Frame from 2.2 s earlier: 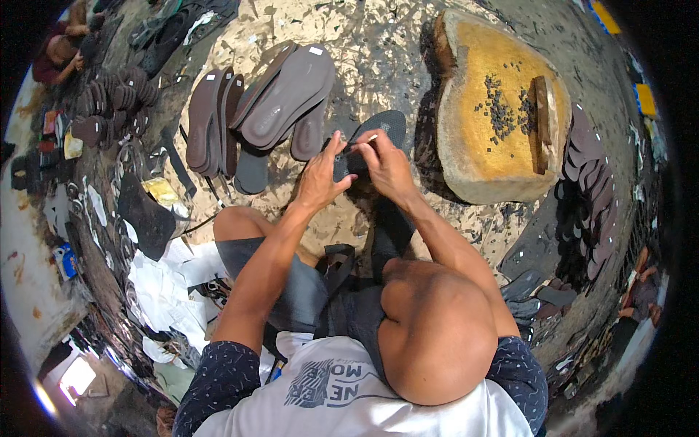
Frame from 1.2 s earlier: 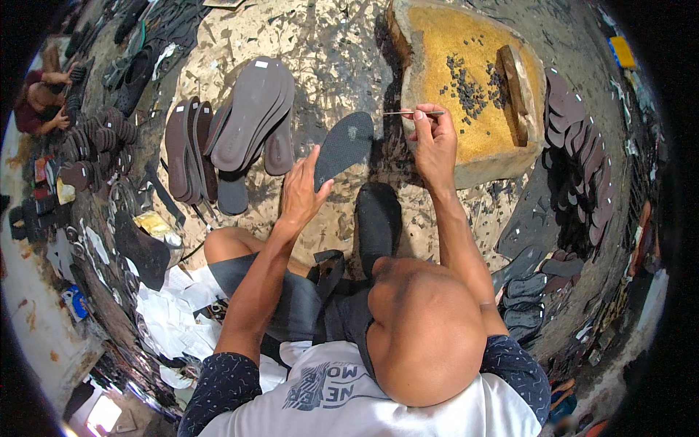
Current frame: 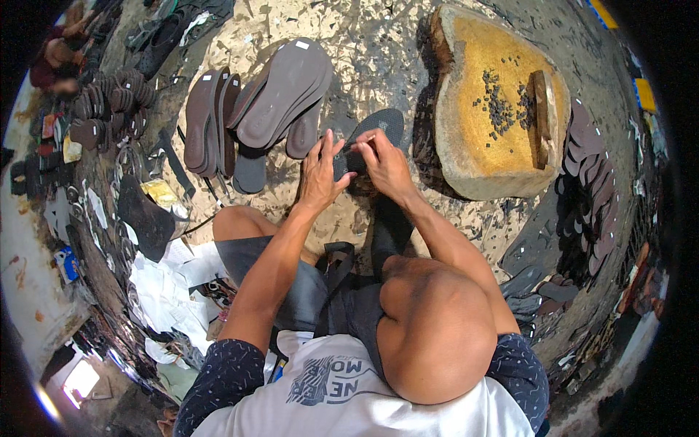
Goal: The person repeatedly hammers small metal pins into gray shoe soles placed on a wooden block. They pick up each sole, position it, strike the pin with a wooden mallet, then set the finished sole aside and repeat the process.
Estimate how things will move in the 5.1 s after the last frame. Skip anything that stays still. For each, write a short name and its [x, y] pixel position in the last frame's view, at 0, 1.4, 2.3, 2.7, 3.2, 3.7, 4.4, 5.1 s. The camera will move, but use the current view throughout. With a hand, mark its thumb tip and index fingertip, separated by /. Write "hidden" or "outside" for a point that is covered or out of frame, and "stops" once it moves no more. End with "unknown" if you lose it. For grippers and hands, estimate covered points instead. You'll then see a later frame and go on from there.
yellow-topped wooden chopping block: [498, 103] [498, 103] [490, 106] [460, 95] [476, 103] [476, 103] [582, 100] [469, 94]
wooden mallet stick: [544, 118] [544, 118] [544, 118] [544, 118] [533, 222] [520, 213] [531, 217] [531, 217]
black textured template sole: [371, 138] hidden [259, 69] [259, 69] [259, 69] hidden hidden [216, 101]
left hand: [348, 174]/[328, 129] [276, 43]/[275, 24] [444, 122]/[422, 88] [388, 95]/[362, 67] [286, 122]/[280, 69] [379, 93]/[348, 54] outside [296, 96]/[270, 55]
right hand: [362, 143]/[363, 140] [444, 300]/[455, 301] [550, 165]/[547, 165] [518, 160]/[533, 161] [518, 239]/[532, 233] [516, 203]/[523, 197] [623, 151]/[613, 150] [566, 184]/[560, 168]

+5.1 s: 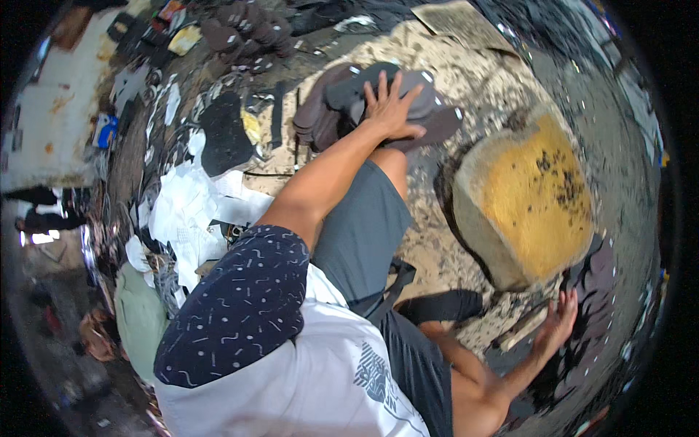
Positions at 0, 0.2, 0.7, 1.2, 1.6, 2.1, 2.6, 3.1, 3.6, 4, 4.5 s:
metal hole punch: hidden hidden [312, 179] [545, 233] [558, 276] [564, 279] [557, 268] [547, 256] [535, 242] [528, 211] [523, 192]
gray shoe sole with white sticker: hidden hidden hidden hidden hidden [557, 163] [543, 204] [541, 197] stops
gray shoe sole with white sticker: hidden hidden hidden hidden hidden [567, 164] [548, 207] [528, 224] stops
left hand: [419, 128]/[419, 87] [401, 115]/[399, 75] [323, 156]/[313, 148] [528, 230]/[525, 230] [373, 118]/[373, 84] [531, 171]/[552, 159] [518, 216]/[538, 205] [525, 267]/[528, 253] [534, 260]/[532, 259] [531, 220]/[530, 213] [528, 194]/[523, 194]
right hand: [574, 302]/[575, 291] [594, 318]/[598, 306] [584, 381]/[592, 371] [548, 236]/[539, 223] [567, 286]/[562, 278] [570, 291]/[567, 280] [569, 289]/[563, 275] [543, 251]/[543, 252] [531, 268]/[531, 256] [520, 335]/[524, 339] [519, 323]/[522, 323]

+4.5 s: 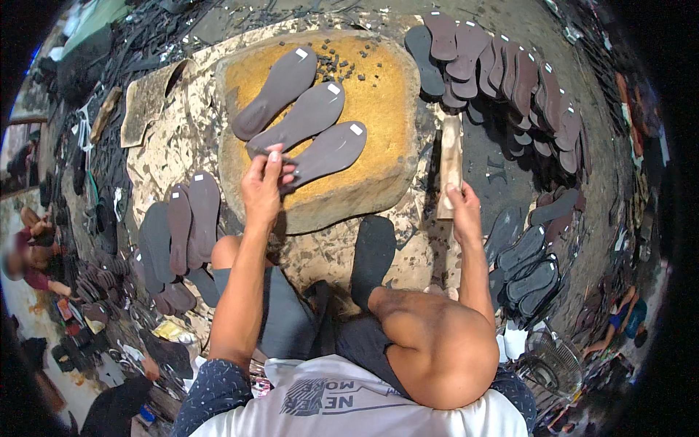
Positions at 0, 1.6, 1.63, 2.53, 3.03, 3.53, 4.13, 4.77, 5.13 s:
wooden mallet stick: [450, 166] [376, 174] [376, 175] [521, 171] [356, 133] [357, 113] [331, 89] [306, 92] [312, 113]
metal hole punch: [275, 156] [335, 133] [324, 131] [323, 93] [266, 66] [276, 61] [291, 71] [248, 118] [232, 119]
left hand: [277, 154]/[282, 151] [339, 143]/[334, 134] [327, 134]/[326, 129] [320, 103]/[318, 94] [272, 64]/[274, 73] [286, 67]/[282, 65] [285, 78]/[282, 74] [243, 113]/[252, 114] [231, 115]/[236, 117]
right hand: [445, 188]/[451, 178] [386, 175]/[379, 185] [385, 180]/[378, 189] [434, 141]/[413, 101] [364, 136]/[361, 162] [368, 116]/[360, 139] [332, 94]/[329, 105] [305, 114]/[310, 104] [314, 120]/[314, 127]

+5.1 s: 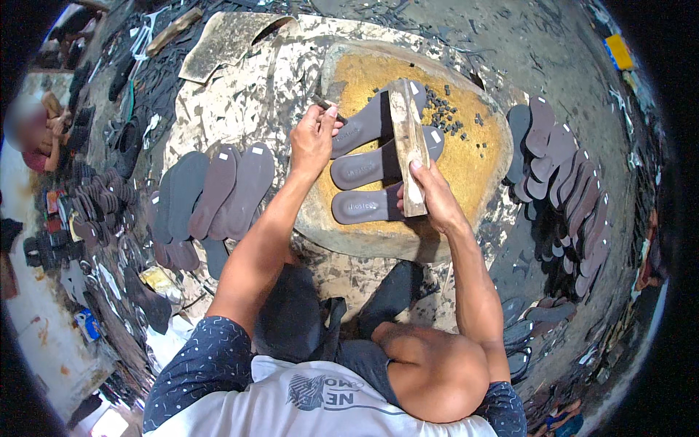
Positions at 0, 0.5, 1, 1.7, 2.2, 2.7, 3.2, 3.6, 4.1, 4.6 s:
wooden mallet stick: [408, 147] [573, 247] [403, 164] [555, 258] [408, 167] [560, 177] [416, 213] [413, 208] [403, 201] [414, 213]
metal hole punch: [331, 111] [350, 111] [326, 116] [352, 128] [335, 128] [348, 137] [323, 135] [357, 153] [370, 163] [356, 164]
left hand: [334, 108]/[334, 110] [354, 123]/[349, 116] [335, 115]/[334, 120] [356, 140]/[355, 131] [344, 128]/[344, 132] [357, 150]/[353, 147] [354, 133]/[353, 128] [366, 164]/[364, 158] [373, 177]/[373, 166] [365, 172]/[364, 171]
right hand: [414, 161]/[406, 162] [502, 199]/[469, 159] [414, 177]/[409, 187] [479, 219]/[462, 179] [422, 174]/[406, 187] [582, 203]/[518, 155] [423, 218]/[413, 230] [422, 222]/[410, 234] [411, 235]/[411, 221] [420, 228]/[408, 239]

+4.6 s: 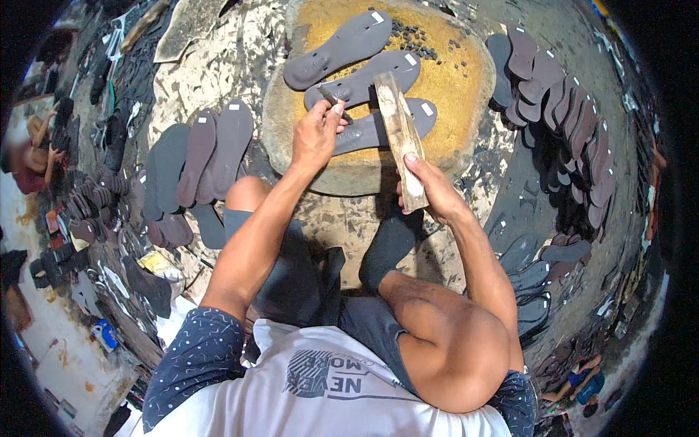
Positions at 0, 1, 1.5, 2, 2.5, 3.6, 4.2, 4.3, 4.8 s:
wooden mallet stick: [400, 141] [411, 169] [407, 163] [388, 161] [412, 139] [440, 151] [457, 153] [453, 149] [461, 150]
metal hole punch: [332, 99] [319, 104] [340, 120] hidden hidden hidden [430, 190] [426, 191] [436, 190]
gray shoe sole with white sticker: [339, 49] [339, 49] [339, 49] [339, 49] [339, 49] [577, 86] hidden hidden hidden
gray shoe sole with white sticker: [363, 82] [363, 82] [363, 82] [363, 82] [363, 82] [600, 97] hidden hidden hidden
gray shoe sole with white sticker: [371, 129] [371, 129] [371, 129] [371, 129] [371, 129] [577, 85] hidden hidden hidden
left hand: [341, 104]/[342, 107] [331, 108]/[334, 112] [348, 130]/[348, 128] [358, 149]/[359, 135] [381, 187]/[379, 175] [545, 115]/[539, 51] [216, 168]/[180, 155] [217, 175]/[186, 164] [242, 181]/[229, 150]
right hand: [408, 154]/[399, 171] [416, 181]/[405, 194] [414, 179]/[401, 193] [406, 215]/[412, 187] [400, 187]/[406, 173] [428, 170]/[441, 160] [448, 178]/[458, 163] [446, 176]/[457, 163] [456, 173]/[466, 160]

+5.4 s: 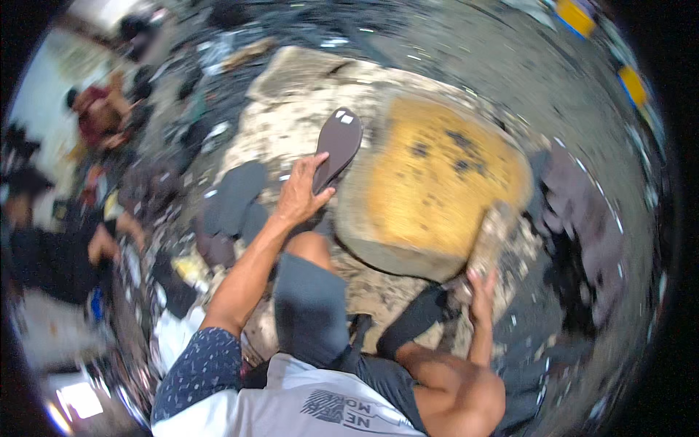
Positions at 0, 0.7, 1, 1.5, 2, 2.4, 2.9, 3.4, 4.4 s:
wooden mallet stick: [486, 249] [481, 254] [470, 223] [473, 260] [473, 261] [480, 234] [471, 259] [530, 230] [464, 257]
metal hole punch: [452, 284] [447, 286] [434, 266] [437, 193] [441, 198] [446, 235] [440, 196] [444, 198] [441, 160]
gray shoe sole with white sticker: [336, 151] [427, 148] stops
gray shoe sole with white sticker: [336, 149] [437, 187] stops
gray shoe sole with white sticker: [335, 146] [430, 201] [428, 225] stops
left hand: [329, 192]/[325, 156] [407, 225]/[419, 203] [441, 279]/[441, 261] [447, 197]/[443, 197] [447, 206]/[442, 202] [457, 247]/[456, 244] [447, 202]/[440, 203] [448, 211]/[444, 206] [448, 163]/[444, 166]
right hand: [471, 273]/[490, 265] [467, 273]/[476, 260] [453, 261]/[478, 247] [472, 276]/[463, 272] [472, 275]/[465, 270] [472, 257]/[468, 245] [473, 272]/[463, 272] [535, 263]/[518, 253] [468, 270]/[456, 276]

